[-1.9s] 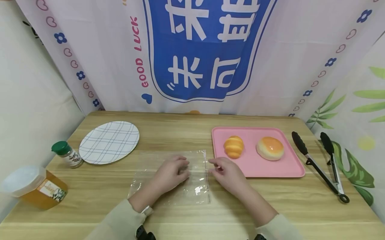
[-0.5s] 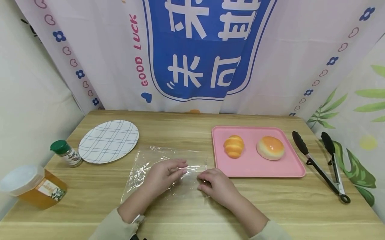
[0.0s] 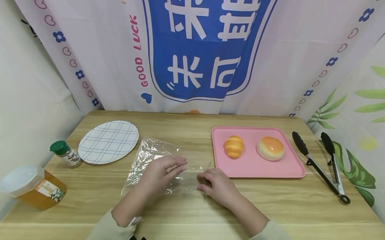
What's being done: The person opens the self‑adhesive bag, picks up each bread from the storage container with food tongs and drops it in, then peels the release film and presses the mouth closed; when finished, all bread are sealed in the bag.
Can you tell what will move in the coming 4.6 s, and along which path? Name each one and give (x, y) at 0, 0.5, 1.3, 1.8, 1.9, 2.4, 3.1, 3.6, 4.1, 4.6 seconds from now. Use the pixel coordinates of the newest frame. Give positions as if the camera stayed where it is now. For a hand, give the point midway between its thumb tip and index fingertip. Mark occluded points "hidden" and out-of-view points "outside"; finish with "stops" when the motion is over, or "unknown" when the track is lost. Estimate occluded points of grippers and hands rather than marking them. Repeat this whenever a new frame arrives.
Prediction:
round bun: (271, 149) (271, 149) (271, 149) (271, 149) (271, 149) (271, 149) (271, 149) (271, 149) (266, 145) (221, 168)
black and steel food tongs: (325, 169) (325, 169) (325, 169) (324, 166) (323, 166) (323, 164) (303, 168) (302, 167) (297, 165) (262, 175)
right hand: (193, 181) (194, 179) (263, 154) (321, 161) (321, 162) (318, 161) (300, 169) (298, 169) (294, 168) (258, 177)

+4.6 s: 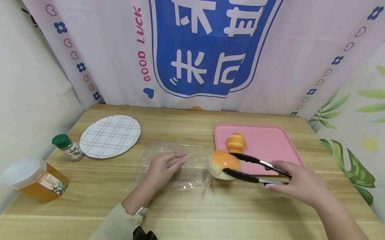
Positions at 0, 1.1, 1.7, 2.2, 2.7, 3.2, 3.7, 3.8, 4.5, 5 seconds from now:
clear self-adhesive plastic bag: (174, 167) (176, 171) (178, 172) (179, 177) (181, 176) (181, 177) (181, 177) (181, 177) (179, 174) (176, 171)
round bun: (224, 165) (185, 174) (187, 175) (176, 176) (161, 176) (157, 180) (152, 177) stops
black and steel food tongs: (266, 173) (219, 174) (220, 176) (212, 177) (206, 177) (202, 177) (204, 176) (205, 176) (227, 179) (259, 164)
left hand: (181, 158) (192, 165) (191, 166) (195, 170) (196, 171) (197, 171) (194, 169) (194, 168) (190, 166) (184, 161)
right hand: (261, 175) (215, 177) (215, 179) (208, 178) (201, 180) (196, 179) (200, 176) (201, 176) (223, 178) (253, 166)

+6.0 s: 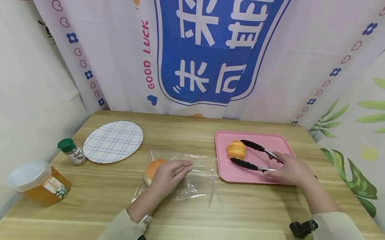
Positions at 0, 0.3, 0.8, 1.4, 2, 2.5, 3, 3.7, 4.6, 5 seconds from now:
striped croissant bread: (236, 151) (236, 151) (233, 165) (217, 173) (205, 178) (188, 176) stops
black and steel food tongs: (268, 162) (268, 161) (270, 177) (257, 178) (241, 179) (223, 181) (217, 182) (232, 183) (320, 165) (327, 171)
right hand: (261, 162) (262, 163) (266, 178) (254, 179) (239, 180) (220, 182) (214, 183) (230, 183) (317, 165) (325, 170)

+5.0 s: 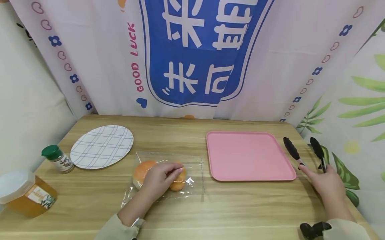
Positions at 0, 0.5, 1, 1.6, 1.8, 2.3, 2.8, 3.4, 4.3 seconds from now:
clear self-adhesive plastic bag: (167, 177) (166, 177) (166, 177) (167, 179) (167, 178) (173, 182) (172, 179) (184, 158) (187, 169)
round bun: (146, 174) (146, 174) (146, 174) (146, 179) (145, 181) (159, 182) (158, 189) (177, 169) (180, 185)
striped croissant bread: (176, 179) (176, 179) (176, 179) (178, 178) (178, 177) (181, 173) (180, 169) (184, 161) (189, 172)
left hand: (177, 169) (177, 169) (178, 168) (179, 165) (175, 159) (179, 148) (173, 143) (155, 142) (154, 158)
right hand: (311, 164) (308, 163) (221, 184) (186, 183) (187, 182) (193, 178) (201, 168) (210, 149) (215, 155)

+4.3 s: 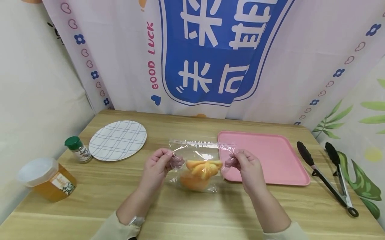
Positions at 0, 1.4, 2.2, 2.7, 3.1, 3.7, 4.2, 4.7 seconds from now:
striped croissant bread: (203, 168) (196, 163) (195, 162) (195, 162) (196, 163) (202, 165) (205, 163) (204, 161)
thin clear release film strip: hidden hidden hidden hidden hidden (195, 137) (207, 137) (221, 136)
left hand: (168, 154) (176, 141) (180, 143) (178, 143) (179, 143) (173, 138) (171, 136) (169, 134)
right hand: (227, 154) (183, 144) (180, 140) (181, 142) (181, 142) (196, 141) (214, 140) (233, 139)

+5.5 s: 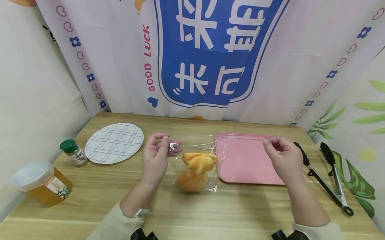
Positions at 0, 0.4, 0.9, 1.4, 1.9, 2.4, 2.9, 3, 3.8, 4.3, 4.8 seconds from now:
thin clear release film strip: (241, 137) (253, 138) (265, 139) (304, 148) hidden hidden hidden hidden hidden hidden hidden
right hand: (259, 143) (274, 143) (291, 146) (310, 150) (295, 172) (243, 190) (228, 199) (227, 199) (229, 180) (221, 148) (222, 145)

